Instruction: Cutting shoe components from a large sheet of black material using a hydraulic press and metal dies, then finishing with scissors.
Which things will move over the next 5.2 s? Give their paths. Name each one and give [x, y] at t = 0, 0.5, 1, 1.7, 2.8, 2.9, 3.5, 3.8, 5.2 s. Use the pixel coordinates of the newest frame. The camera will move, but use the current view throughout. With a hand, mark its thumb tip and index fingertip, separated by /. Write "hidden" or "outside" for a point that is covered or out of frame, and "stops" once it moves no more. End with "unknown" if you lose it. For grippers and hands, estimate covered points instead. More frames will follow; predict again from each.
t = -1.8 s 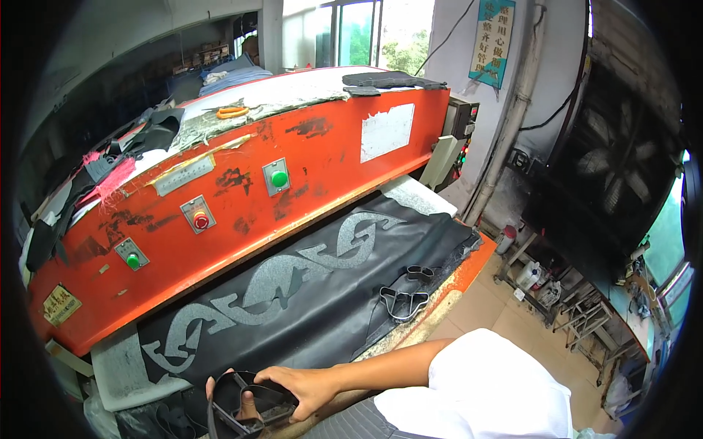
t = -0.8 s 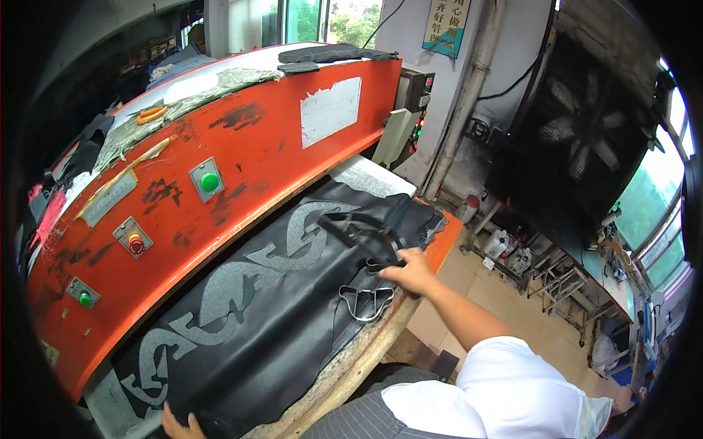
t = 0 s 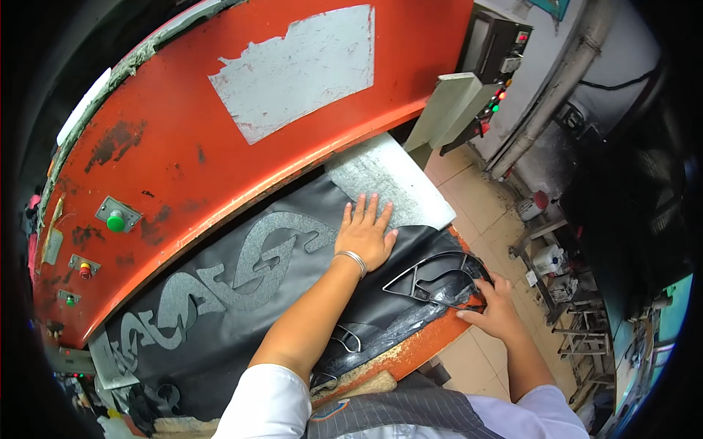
large curved metal cutting die: [439, 280] [442, 288] [440, 285] [447, 289] [359, 235] [354, 235] [344, 227] [344, 227] [338, 232]
left hand: [393, 232]/[387, 204] [405, 254]/[405, 226] [335, 274]/[325, 241] [296, 324]/[290, 304] [294, 319]/[289, 299] [293, 319]/[288, 299] [293, 319]/[288, 299] [292, 319]/[286, 298] [290, 227]/[288, 194]
right hand: [462, 317]/[478, 282] [428, 313]/[434, 295] [439, 311]/[442, 296] [470, 278]/[477, 261] [391, 234]/[393, 216] [387, 232]/[389, 213] [372, 219]/[374, 199] [372, 218]/[375, 197] [354, 308]/[363, 260]

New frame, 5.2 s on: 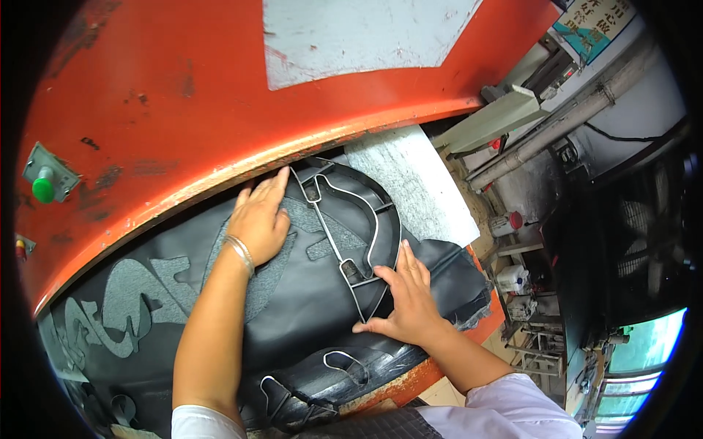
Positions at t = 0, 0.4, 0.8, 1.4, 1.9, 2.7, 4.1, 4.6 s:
large curved metal cutting die: [347, 230] [350, 232] [363, 246] hidden hidden hidden hidden hidden
large black leather sheet: [269, 318] [269, 318] [269, 318] [269, 318] [269, 318] [269, 318] [201, 345] [204, 351]
left hand: [279, 213]/[283, 167] [282, 213]/[290, 167] [279, 241]/[272, 198] outside/[226, 437] outside [138, 437]/[122, 426] [133, 417]/[118, 402] [132, 427]/[115, 412]
right hand: [358, 329]/[376, 270] [346, 327]/[374, 269] [373, 338]/[399, 278] unknown

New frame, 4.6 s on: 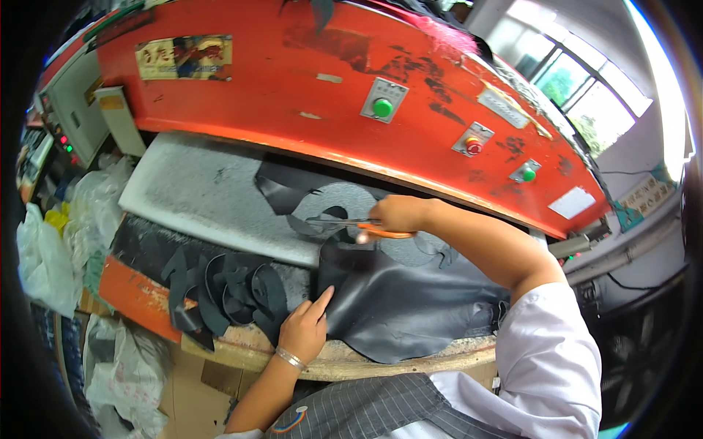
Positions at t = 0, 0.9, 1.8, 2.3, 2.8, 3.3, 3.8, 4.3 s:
orange-handled scissors: [365, 227] [468, 272] [474, 245] [437, 265] [406, 279] [503, 258] [511, 273] [549, 263]
large black leather sheet: [401, 285] [395, 308] [431, 310] [432, 324] [433, 325] [452, 288] [489, 270] [496, 274]
left hand: [322, 318]/[332, 288] [344, 340]/[325, 301] [405, 347]/[400, 344] [391, 363]/[388, 358] [381, 367]/[384, 361] [392, 330]/[389, 296] [497, 303]/[500, 285] [504, 282]/[496, 279]
right hand: [360, 244]/[385, 229] [459, 278]/[476, 266] [478, 256]/[480, 235] [443, 280]/[448, 256] [408, 292]/[416, 272] [497, 262]/[508, 254] [511, 282]/[517, 269] [547, 269]/[551, 262]

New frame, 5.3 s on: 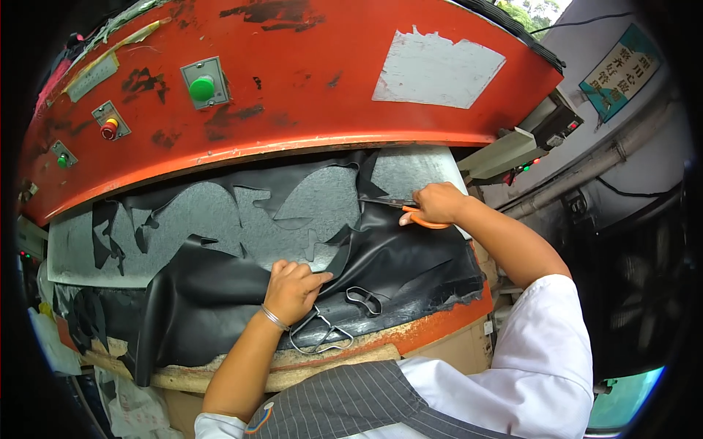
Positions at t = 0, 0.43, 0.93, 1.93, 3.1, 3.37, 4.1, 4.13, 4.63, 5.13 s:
orange-handled scissors: [409, 210] [424, 214] [384, 227] outside outside outside outside outside hidden hidden
large black leather sheet: [330, 269] [194, 183] [194, 183] [194, 183] [194, 183] [194, 183] [201, 192] [200, 190] [245, 173] [247, 166]
small black leather offcut: hidden hidden [382, 254] outside outside hidden hidden hidden hidden hidden
left hand: [317, 287]/[328, 278] [329, 306]/[340, 299] [334, 323]/[341, 317] [163, 360]/[142, 356] unknown
right hand: [403, 224]/[425, 205] [409, 225]/[432, 206] [376, 244]/[403, 227] outside [351, 301]/[365, 287] [363, 225]/[383, 229] [369, 206]/[389, 211] [375, 203]/[395, 209] [410, 190]/[428, 199] [400, 287]/[395, 255]

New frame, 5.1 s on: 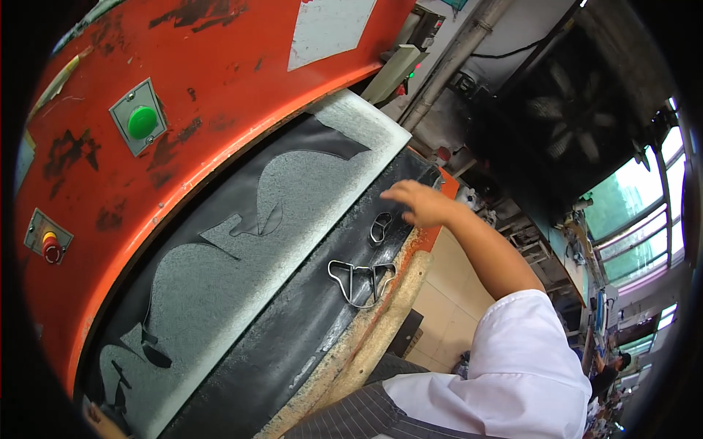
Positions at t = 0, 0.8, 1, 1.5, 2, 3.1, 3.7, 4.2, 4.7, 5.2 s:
small oval metal cutting die: [380, 228] [376, 215] [241, 345] hidden hidden hidden hidden hidden [118, 438] outside
large black leather sheet: [198, 219] [192, 243] stops
left hand: [94, 375]/[84, 374] outside outside outside outside unknown
right hand: [409, 218]/[387, 196] [384, 232]/[375, 212] [260, 356]/[244, 330] outside/[129, 428] outside/[134, 429] [121, 381]/[108, 340] [177, 235]/[208, 142] outside [132, 435]/[124, 417] outside

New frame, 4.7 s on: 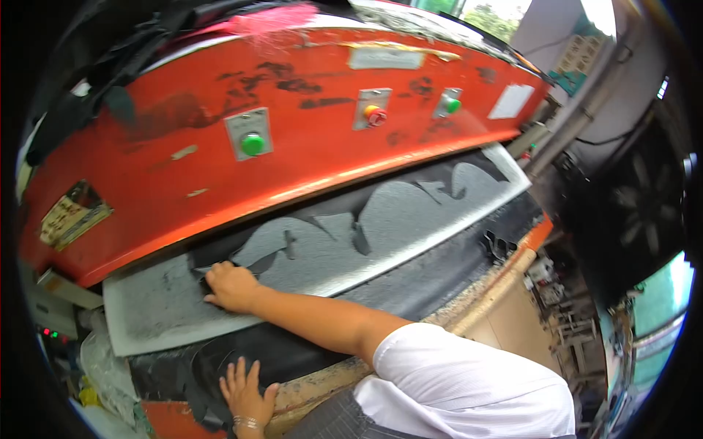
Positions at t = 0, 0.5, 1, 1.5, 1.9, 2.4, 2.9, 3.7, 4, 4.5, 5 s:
small oval metal cutting die: [210, 282] [322, 334] [515, 174] [499, 159] [498, 161] [521, 153] [505, 151] [484, 150] [502, 175] [532, 227] [532, 227]
large black leather sheet: [346, 204] [346, 204] [346, 204] [346, 204] [346, 204] [346, 204] [346, 204] [346, 204] [346, 204] [346, 204] [360, 196]
left hand: [278, 387]/[256, 366] [266, 366]/[243, 353] [402, 327]/[377, 318] [394, 334]/[374, 332] [391, 339]/[372, 337] [308, 282]/[302, 284] [252, 170]/[246, 192] [432, 307]/[430, 306] [444, 335]/[442, 334] [367, 318]/[362, 318] [190, 256]/[176, 278]
right hand: [208, 299]/[216, 278] [321, 347]/[306, 325] [499, 185]/[499, 174] [493, 171]/[490, 156] [495, 175]/[492, 159] [497, 162]/[500, 143] [456, 116]/[458, 109] [484, 155]/[489, 145] [502, 181]/[506, 169] [526, 203]/[523, 186] [497, 160]/[510, 164]

